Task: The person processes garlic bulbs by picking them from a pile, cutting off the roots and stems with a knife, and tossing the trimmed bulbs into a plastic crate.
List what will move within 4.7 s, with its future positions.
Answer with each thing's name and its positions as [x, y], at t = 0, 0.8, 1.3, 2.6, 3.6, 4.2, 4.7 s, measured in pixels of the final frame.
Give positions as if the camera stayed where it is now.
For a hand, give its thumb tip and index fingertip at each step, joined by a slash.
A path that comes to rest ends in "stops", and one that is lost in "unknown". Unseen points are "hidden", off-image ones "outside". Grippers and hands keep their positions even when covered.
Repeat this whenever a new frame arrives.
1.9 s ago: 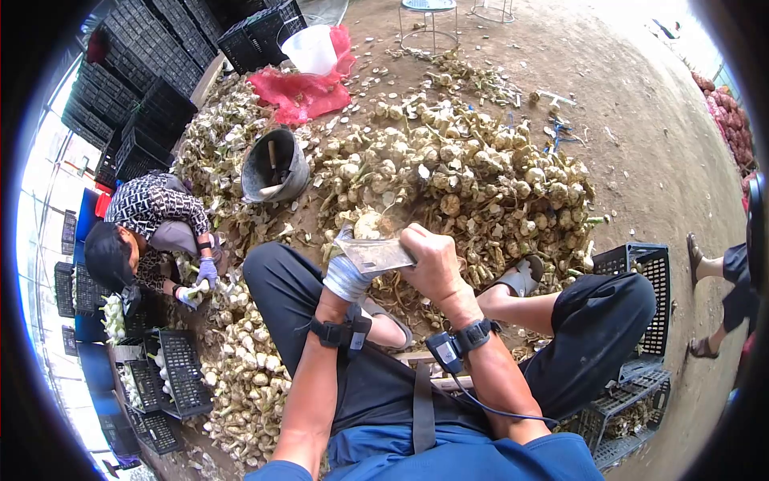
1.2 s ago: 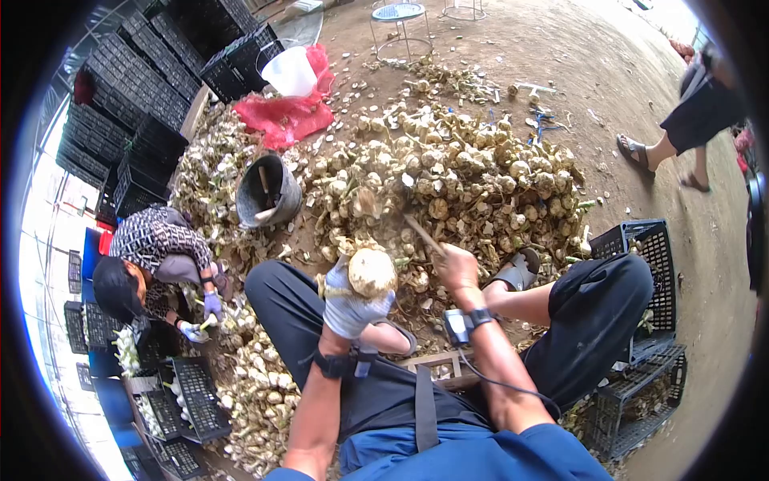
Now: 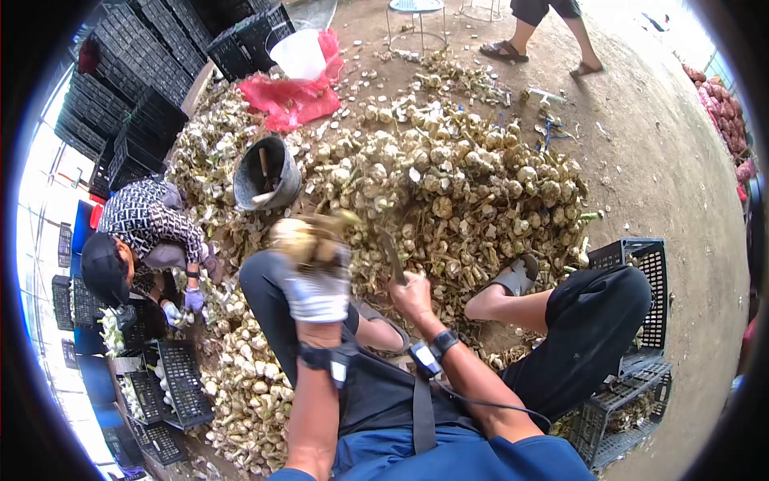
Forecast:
cleaver knife: [394, 259] [430, 191] [427, 186] [375, 267] [425, 197] [394, 238] [411, 270]
garlic bulb: hidden hidden [386, 219] [358, 242] [359, 247] [336, 245] [275, 256]
left hand: [270, 261]/[297, 223] [237, 246]/[270, 216] [373, 248]/[342, 218] [343, 243]/[364, 236] [379, 255]/[351, 221] [358, 246]/[344, 230] [253, 262]/[260, 224]
right hand: [394, 277]/[397, 280] [435, 207]/[446, 205] [399, 210]/[398, 214] [383, 259]/[393, 250] [392, 235]/[397, 240] [396, 244]/[401, 246] [420, 277]/[424, 277]

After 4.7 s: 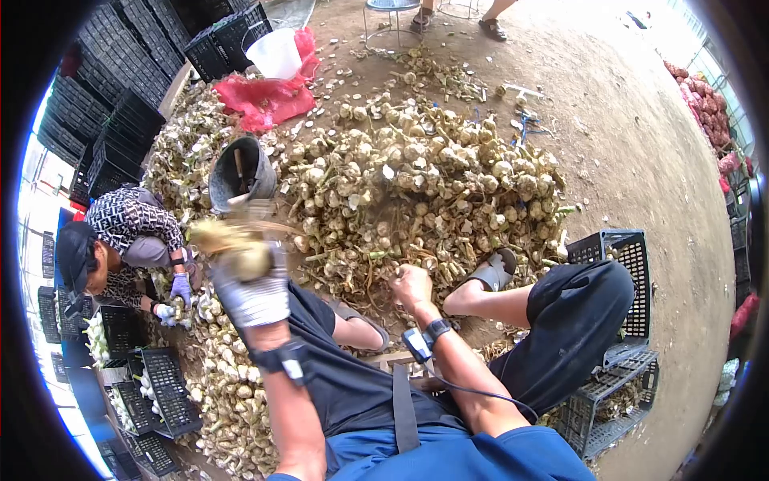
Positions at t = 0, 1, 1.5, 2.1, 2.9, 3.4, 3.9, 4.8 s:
cleaver knife: [387, 267] [399, 251] [435, 194] [334, 251] [363, 251] [378, 213] [366, 226] [376, 272]
garlic bulb: hidden hidden [366, 220] [313, 233] [333, 252] [319, 238] [311, 251] hidden
left hand: [225, 262]/[232, 224] [204, 249]/[235, 214] [333, 244]/[325, 228] [333, 248]/[337, 231] [357, 268]/[349, 244] [330, 250]/[315, 215] [337, 248]/[332, 237] [170, 287]/[185, 252]
right hand: [396, 274]/[400, 274] [406, 266]/[419, 264] [404, 215]/[406, 222] [357, 250]/[365, 242] [374, 243]/[380, 239] [357, 242]/[352, 246] [359, 240]/[368, 242] [388, 285]/[398, 277]

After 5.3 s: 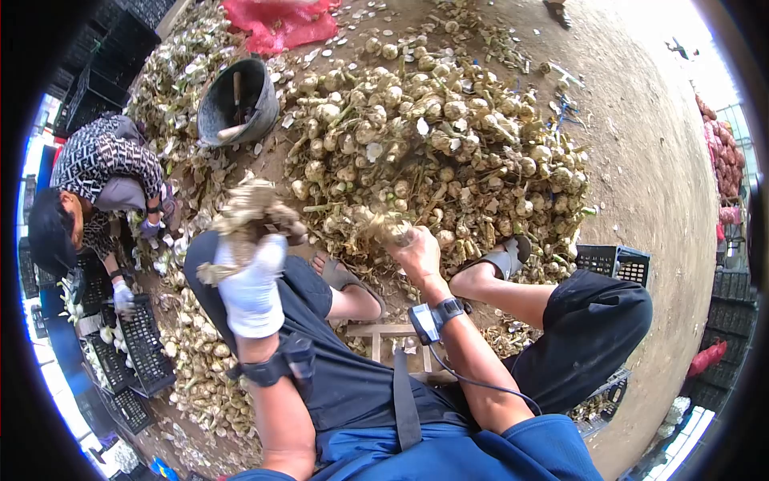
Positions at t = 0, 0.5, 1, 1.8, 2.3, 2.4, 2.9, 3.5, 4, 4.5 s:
cleaver knife: [390, 236] [432, 177] [378, 229] [384, 259] [480, 190] [472, 192] [486, 180] [396, 220] [438, 221] [415, 247]
garlic bulb: [387, 228] [378, 216] [343, 206] [369, 228] [408, 268] [401, 256] [339, 227] [328, 220] [131, 274] hidden
left hand: [274, 234]/[268, 196] [389, 252]/[386, 201] [379, 251]/[373, 212] [392, 267]/[400, 247] [433, 309]/[416, 237] [426, 304]/[399, 219] [363, 233]/[323, 192] [336, 223]/[335, 212] [102, 328]/[124, 207] [217, 206]/[263, 165]
right hand: [389, 245]/[400, 237] [401, 232]/[402, 222] [407, 248]/[422, 236] [400, 247]/[416, 240] [459, 215]/[456, 221] [443, 222]/[436, 223] [438, 223]/[431, 229] [401, 233]/[415, 231] [450, 247]/[453, 245] [443, 255]/[444, 252]

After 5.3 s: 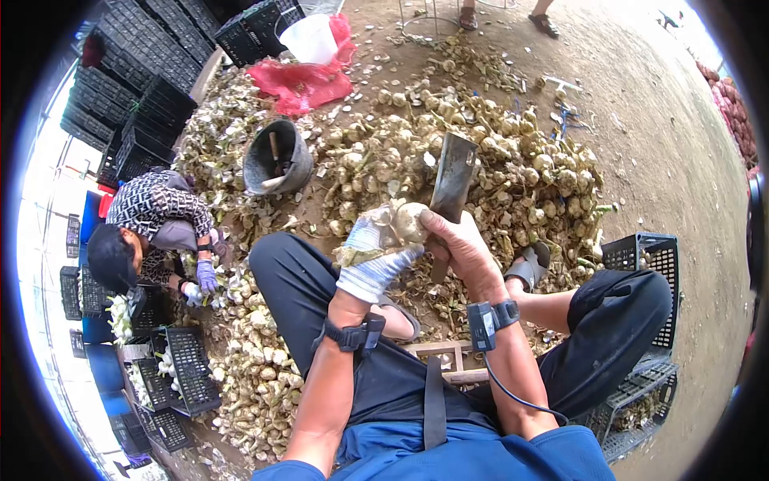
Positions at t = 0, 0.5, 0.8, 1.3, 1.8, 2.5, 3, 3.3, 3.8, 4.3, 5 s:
cleaver knife: [452, 182] [382, 249] [373, 259] [410, 242] [439, 208] [456, 197] [422, 254] [486, 234] [478, 234] [479, 234] [418, 206]
garlic bulb: [411, 222] [369, 221] [372, 225] [385, 237] [376, 224] [344, 235] [261, 246] hidden hidden hidden hidden
garlic bulb: hidden hidden hidden hidden hidden hidden hidden hidden hidden [471, 263] [376, 224]
left hand: [428, 253]/[412, 215] [388, 240]/[388, 225] [357, 225]/[372, 216] [402, 250]/[396, 232] [385, 244]/[382, 208] [371, 240]/[360, 221] [229, 264]/[258, 214] [192, 275]/[229, 194] [255, 229]/[291, 206] [271, 223]/[304, 202] [387, 234]/[384, 219]
right hand: [427, 212]/[420, 217] [409, 246]/[422, 238] [403, 251]/[410, 240] [424, 237]/[433, 236] [415, 236]/[419, 242] [416, 223]/[422, 235] [429, 268]/[437, 271] [486, 255]/[490, 258] [484, 260]/[490, 256] [472, 257]/[475, 260] [393, 254]/[401, 248]

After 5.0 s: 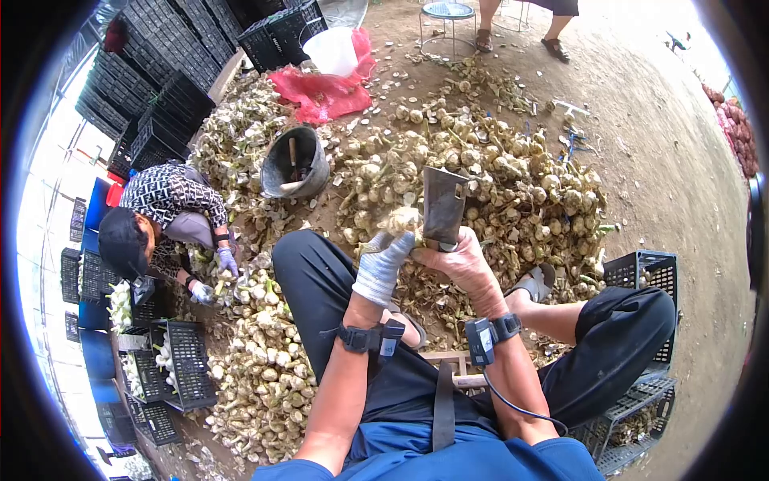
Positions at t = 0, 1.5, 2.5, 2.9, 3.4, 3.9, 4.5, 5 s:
cleaver knife: [442, 210] [420, 254] [479, 183] [435, 230] [488, 259] [497, 270] [486, 215] [442, 198]
garlic bulb: [402, 225] [410, 231] [398, 232] [389, 234] [206, 245] hidden hidden hidden
garlic bulb: hidden hidden hidden hidden hidden hidden [454, 235] [394, 230]
left hand: [412, 234]/[408, 222] [423, 248]/[426, 239] [416, 241]/[400, 219] [408, 234]/[395, 222] [198, 273]/[210, 214] [297, 205]/[329, 181] [424, 233]/[411, 208] [420, 240]/[414, 224]
right hand: [417, 253]/[425, 248] [438, 244]/[444, 239] [441, 221]/[445, 228] [434, 236]/[444, 234] [481, 270]/[488, 270] [487, 273]/[498, 284] [471, 226]/[460, 236] [428, 232]/[432, 236]

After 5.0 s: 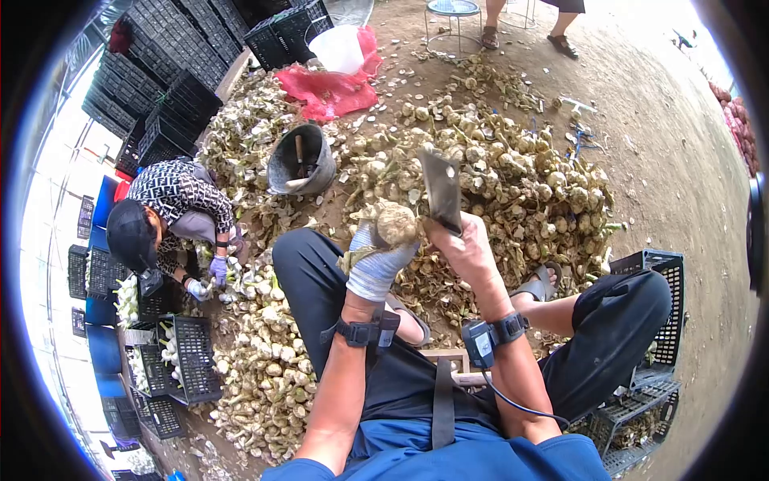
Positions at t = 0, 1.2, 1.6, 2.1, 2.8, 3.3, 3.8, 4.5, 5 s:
cleaver knife: [442, 194] [441, 244] [465, 208] [485, 185] [479, 258] [463, 232] [458, 244] [468, 256] [476, 244]
garlic bulb: [394, 225] [421, 236] [413, 232] [409, 230] [234, 242] hidden hidden hidden hidden
left hand: [420, 235]/[414, 219] [440, 249]/[425, 228] [437, 252]/[413, 212] [424, 243]/[415, 222] [217, 264]/[242, 196] [277, 219]/[317, 186] [282, 212]/[315, 183] [294, 205]/[325, 185] [307, 210]/[340, 201]
right hand: [427, 227]/[431, 231] [450, 240]/[460, 243] [446, 233]/[441, 240] [448, 219]/[451, 228] [477, 270]/[480, 275] [477, 249]/[483, 245] [473, 257]/[479, 250] [471, 273]/[479, 268] [467, 267]/[470, 270]

